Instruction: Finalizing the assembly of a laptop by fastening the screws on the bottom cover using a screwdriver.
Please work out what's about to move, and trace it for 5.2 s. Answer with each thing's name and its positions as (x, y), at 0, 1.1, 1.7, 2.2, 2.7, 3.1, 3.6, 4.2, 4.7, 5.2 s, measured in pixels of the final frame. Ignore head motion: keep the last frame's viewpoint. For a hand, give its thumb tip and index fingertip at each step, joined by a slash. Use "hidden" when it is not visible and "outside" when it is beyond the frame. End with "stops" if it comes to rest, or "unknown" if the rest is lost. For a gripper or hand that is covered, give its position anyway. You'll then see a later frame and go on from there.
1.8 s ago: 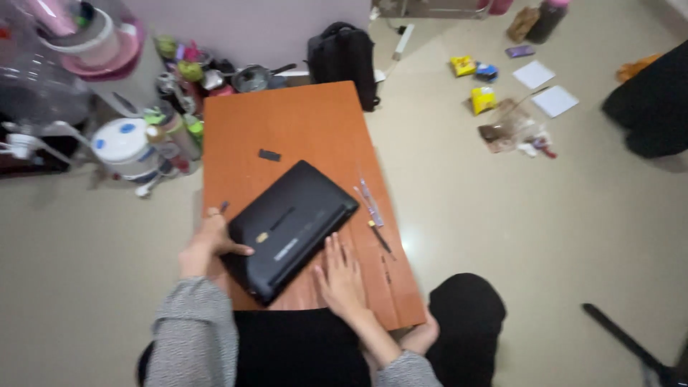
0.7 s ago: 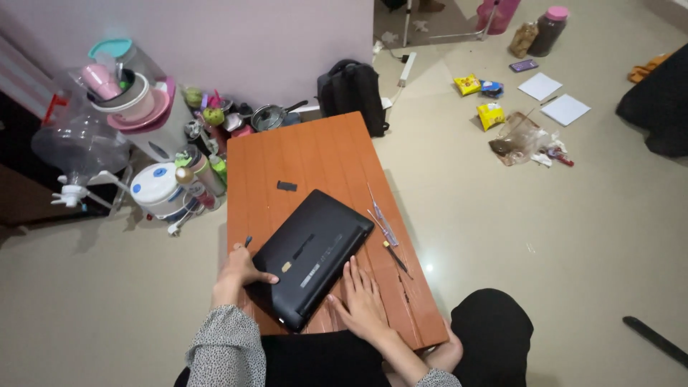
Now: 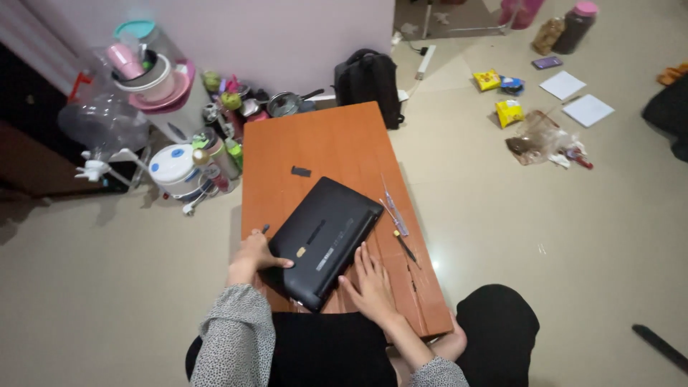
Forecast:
black screwdriver with blue cap: (264, 230) (278, 236) (286, 241) (294, 245) (376, 277) (380, 271) (382, 274) (392, 280) stops
left hand: (289, 267)/(262, 247) (302, 268)/(274, 249) (310, 271)/(283, 251) (313, 270)/(286, 255) (358, 299)/(365, 274) (341, 270)/(352, 268) (349, 268)/(353, 274) (362, 275)/(359, 273) (361, 279)/(357, 275) (360, 280)/(358, 274)
right hand: (342, 278)/(359, 249) (345, 270)/(359, 249) (337, 279)/(359, 243) (346, 299)/(365, 252) (368, 280)/(366, 262) (389, 271)/(377, 269) (385, 274)/(381, 275) (371, 279)/(372, 274) (368, 284)/(371, 276) (367, 284)/(368, 280)

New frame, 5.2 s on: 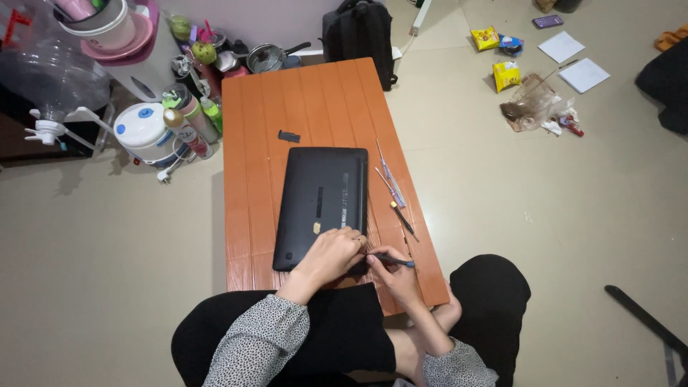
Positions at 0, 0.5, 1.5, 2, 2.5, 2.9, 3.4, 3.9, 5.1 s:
black screwdriver with blue cap: (391, 259) (394, 257) (390, 264) (385, 269) (383, 263) (377, 267) (378, 281) (380, 272) (380, 268)
left hand: (361, 255)/(358, 248) (360, 256)/(355, 250) (346, 262)/(351, 229) (346, 259)/(351, 231) (354, 258)/(354, 252) (356, 269)/(357, 261) (357, 267)/(353, 264) stops
right hand: (368, 258)/(368, 254) (373, 257)/(375, 252) (371, 270)/(371, 268) (370, 269)/(367, 269) (371, 271)/(374, 275) (372, 273)/(366, 265) (364, 274)/(364, 270) (364, 275)/(363, 266) (370, 270)/(370, 267)

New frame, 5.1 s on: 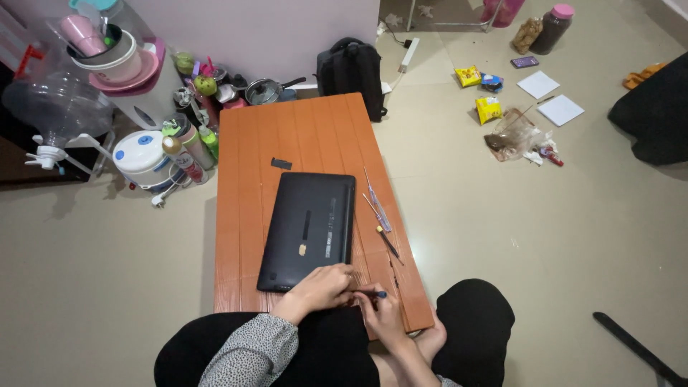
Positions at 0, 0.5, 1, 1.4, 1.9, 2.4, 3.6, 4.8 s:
black screwdriver with blue cap: (370, 293) (366, 295) (368, 291) (368, 297) (378, 292) (379, 291) (376, 291) (371, 277)
left hand: (348, 296)/(344, 291) (344, 294)/(343, 290) (348, 293)/(343, 288) (339, 291)/(339, 289) (352, 288)/(356, 285) (358, 293)/(354, 286) (357, 289)/(360, 287) (351, 271)/(347, 271)
right hand: (360, 295)/(360, 292) (358, 297)/(355, 292) (361, 295)/(361, 288) (361, 296)/(359, 293) (370, 293)/(368, 286) (367, 294)/(382, 282) (369, 294)/(383, 287) (363, 288)/(367, 273)

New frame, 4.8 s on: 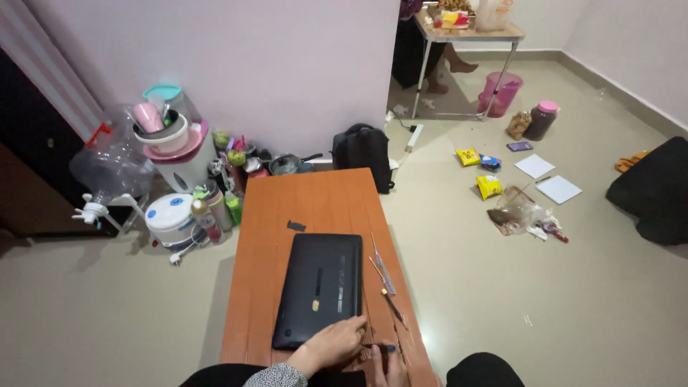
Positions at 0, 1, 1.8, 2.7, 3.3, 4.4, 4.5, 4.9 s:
black screwdriver with blue cap: (380, 347) (388, 349) (391, 351) (391, 351) (393, 351) (394, 359) (390, 355) (393, 352)
left hand: (360, 338)/(356, 338) (359, 340)/(354, 336) (358, 344)/(362, 347) (364, 344)/(359, 337) (362, 346)/(365, 329) (353, 367)/(369, 331) (356, 364)/(370, 333) (362, 363)/(372, 332)
right hand: (372, 360)/(375, 343) (383, 351)/(383, 347) (389, 352)/(387, 349) (389, 354)/(388, 350) (389, 356)/(390, 350) (390, 354)/(385, 362) (386, 352)/(382, 359) (392, 351)/(386, 351)

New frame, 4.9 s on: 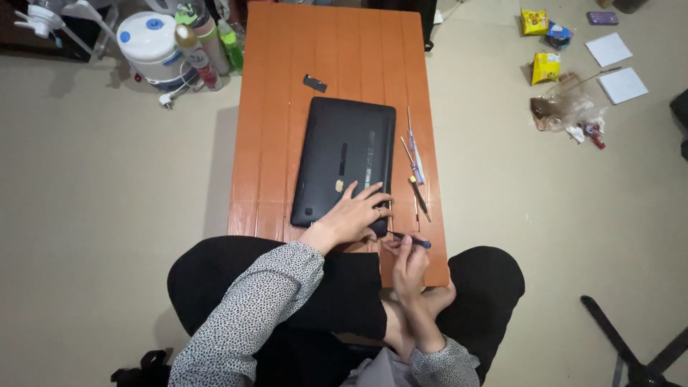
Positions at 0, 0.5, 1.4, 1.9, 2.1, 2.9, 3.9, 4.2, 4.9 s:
black screwdriver with blue cap: (410, 239) (405, 237) (413, 239) (411, 237) (411, 236) (469, 256) (465, 255) stops
left hand: (374, 243)/(389, 215) (378, 232)/(386, 229) (386, 235)/(386, 222) (381, 230)/(384, 227) (382, 231)/(381, 229) (427, 246)/(419, 240) (419, 248)/(418, 232) (419, 249)/(419, 241) (419, 234)/(419, 231)
right hand: (409, 238)/(401, 236) (402, 235)/(398, 235) (400, 234)/(405, 231) (404, 235)/(423, 226) (404, 236)/(425, 227) (473, 253)/(480, 255) (470, 251)/(476, 252) stops

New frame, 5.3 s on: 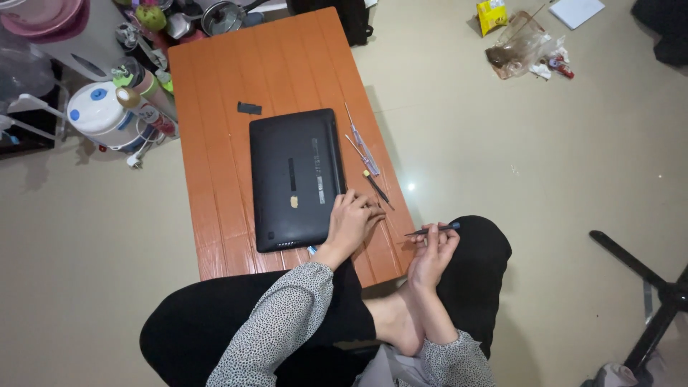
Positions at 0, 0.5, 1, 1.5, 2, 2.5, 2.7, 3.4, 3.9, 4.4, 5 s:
black screwdriver with blue cap: (434, 229) (434, 230) (434, 231) (434, 231) (433, 230) (433, 229) (434, 229) (432, 228) (430, 224) (429, 223) (417, 222)
left hand: (384, 219)/(382, 215) (379, 208)/(378, 205) (378, 202)/(377, 200) (372, 197)/(373, 195) (373, 201)/(369, 200) (374, 204)/(371, 201) (375, 204)/(372, 201) (369, 194)/(370, 190) (306, 164)/(277, 151) (305, 166)/(274, 155) (306, 167)/(274, 155)
right hand: (435, 226)/(441, 225) (433, 227)/(440, 225) (434, 228)/(441, 226) (434, 227)/(441, 225) (434, 227)/(441, 225) (434, 226)/(441, 223) (434, 226)/(441, 223) (434, 225)/(441, 223) (431, 224)/(436, 218) (429, 224)/(433, 217) (413, 226)/(419, 219)

